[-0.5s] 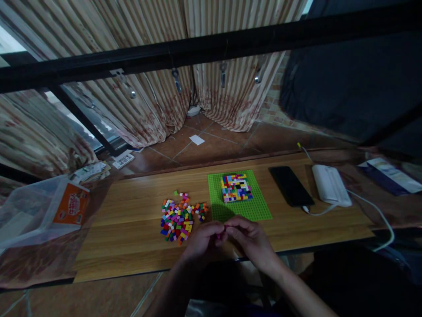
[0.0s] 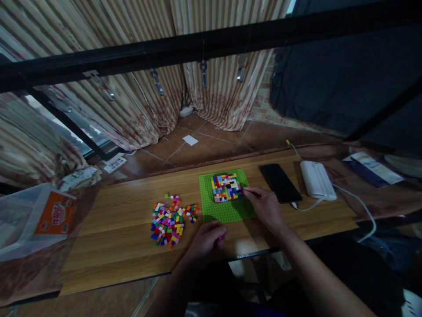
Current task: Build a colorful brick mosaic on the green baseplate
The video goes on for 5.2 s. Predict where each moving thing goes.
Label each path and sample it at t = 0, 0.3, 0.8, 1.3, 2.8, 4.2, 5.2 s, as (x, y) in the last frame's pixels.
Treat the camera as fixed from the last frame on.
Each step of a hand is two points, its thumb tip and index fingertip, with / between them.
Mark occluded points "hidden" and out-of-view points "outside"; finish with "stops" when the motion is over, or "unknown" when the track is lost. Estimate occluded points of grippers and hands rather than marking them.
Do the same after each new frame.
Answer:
dark purple brick: hidden hidden hidden hidden (223, 227) (237, 191) (237, 191)
left hand: (228, 229)/(223, 236) (227, 228)/(222, 237) (228, 228)/(224, 239) (228, 229)/(224, 239) (222, 223)/(223, 230) stops
right hand: (245, 192)/(242, 191) (240, 190)/(239, 190) (240, 189)/(240, 191) (239, 189)/(240, 191) (229, 228)/(225, 228) (239, 191)/(238, 192) (234, 190)/(240, 190)

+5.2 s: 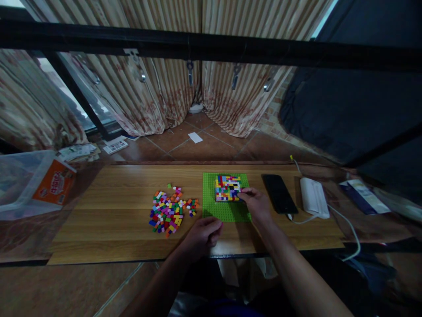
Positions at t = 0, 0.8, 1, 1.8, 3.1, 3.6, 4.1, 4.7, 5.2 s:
magenta brick: hidden (221, 221) (222, 219) (236, 191) hidden hidden hidden hidden hidden
white brick: hidden hidden hidden hidden hidden hidden hidden (229, 213) (237, 189)
left hand: (224, 221)/(219, 233) (223, 220)/(220, 230) (222, 219)/(222, 229) (223, 222)/(223, 227) (201, 209)/(218, 213) (208, 216)/(220, 215) (218, 224)/(217, 228) stops
right hand: (237, 192)/(241, 193) (223, 224)/(219, 222) (227, 219)/(224, 218) (240, 193)/(237, 193) (221, 225)/(218, 218) (217, 230)/(216, 229) (222, 227)/(220, 225) (231, 216)/(227, 216) (238, 192)/(236, 196)

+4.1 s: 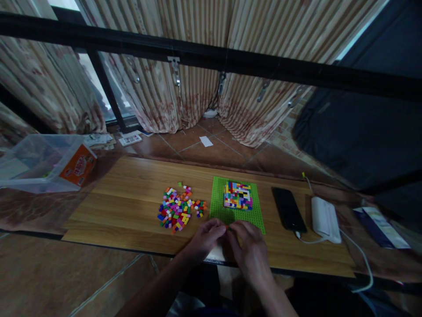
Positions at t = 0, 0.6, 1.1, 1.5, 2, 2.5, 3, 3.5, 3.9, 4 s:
orange brick: (226, 227) (223, 228) hidden hidden hidden hidden (225, 225) (228, 222) (241, 200) (241, 200)
white brick: hidden (237, 219) (246, 197) hidden hidden hidden hidden hidden hidden hidden
right hand: (230, 232)/(227, 230) (240, 222)/(235, 222) (247, 200)/(245, 204) (247, 200)/(245, 205) (247, 200)/(246, 205) (251, 211)/(244, 203) (233, 232)/(227, 224) (235, 223)/(230, 223) (246, 202)/(242, 202) (245, 202)/(241, 202)

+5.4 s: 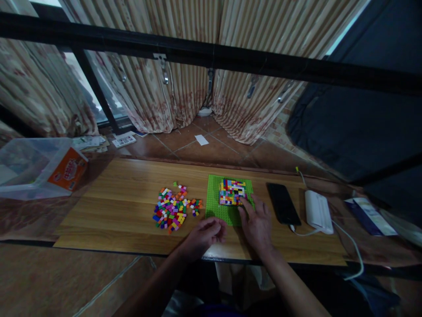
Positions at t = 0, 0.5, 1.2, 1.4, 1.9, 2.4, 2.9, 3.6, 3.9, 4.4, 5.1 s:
purple brick: hidden hidden hidden hidden hidden hidden hidden (154, 222) (195, 229) (227, 199) hidden
left hand: (222, 224)/(225, 227) (222, 227)/(224, 229) (182, 244)/(182, 241) (173, 244)/(175, 240) (174, 235)/(176, 228) (172, 236)/(171, 224) (156, 230)/(156, 223) (157, 224)/(160, 222) (196, 233)/(199, 234) (223, 206)/(229, 197) (227, 210)/(231, 197)
right hand: (242, 209)/(240, 200) (242, 207)/(240, 198) (203, 224)/(202, 210) (194, 216)/(198, 198) (189, 216)/(183, 208) (178, 228)/(170, 220) (180, 223)/(178, 219) (182, 224)/(179, 218) (199, 231)/(194, 228) (239, 198)/(235, 197) (239, 197)/(238, 194)

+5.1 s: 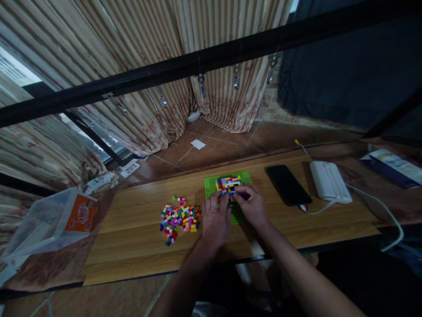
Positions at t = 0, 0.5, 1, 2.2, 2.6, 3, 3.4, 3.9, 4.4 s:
lime green brick: hidden hidden hidden hidden (189, 226) (214, 213) (220, 203) (226, 194) hidden
left hand: (227, 210)/(228, 195) (227, 209)/(229, 196) (214, 230)/(214, 212) (172, 243)/(171, 232) (189, 233)/(192, 226) (211, 216)/(216, 215) (223, 198)/(225, 199) (222, 198)/(225, 196) (222, 199)/(224, 195)
right hand: (235, 193)/(235, 191) (235, 192)/(234, 190) (237, 194)/(237, 191) (179, 232)/(176, 235) (191, 228)/(191, 229) (217, 215)/(215, 214) (240, 196)/(237, 194) (231, 193)/(231, 186) (230, 193)/(231, 185)

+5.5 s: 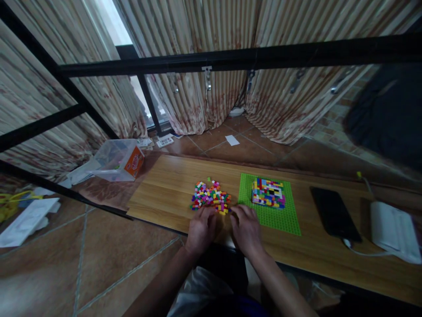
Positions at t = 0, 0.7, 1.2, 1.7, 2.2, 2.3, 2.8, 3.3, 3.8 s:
light pink brick: hidden (244, 206) (255, 197) (256, 197) (257, 199) (257, 199) (254, 199) (254, 199) hidden
small green brick: hidden hidden hidden hidden hidden hidden hidden (197, 202) (254, 192)
left hand: (213, 217)/(217, 214) (229, 216)/(234, 209) (252, 210)/(255, 196) (255, 210)/(260, 198) (255, 211)/(260, 197) (255, 211)/(260, 198) (217, 209)/(219, 201) (209, 209)/(210, 207) (252, 197)/(255, 196)
right hand: (234, 215)/(229, 210) (245, 209)/(243, 207) (260, 195)/(256, 197) (261, 196)/(256, 196) (261, 199)/(256, 196) (262, 199)/(256, 197) (262, 203)/(258, 196) (277, 214)/(272, 210) (274, 208)/(267, 205)

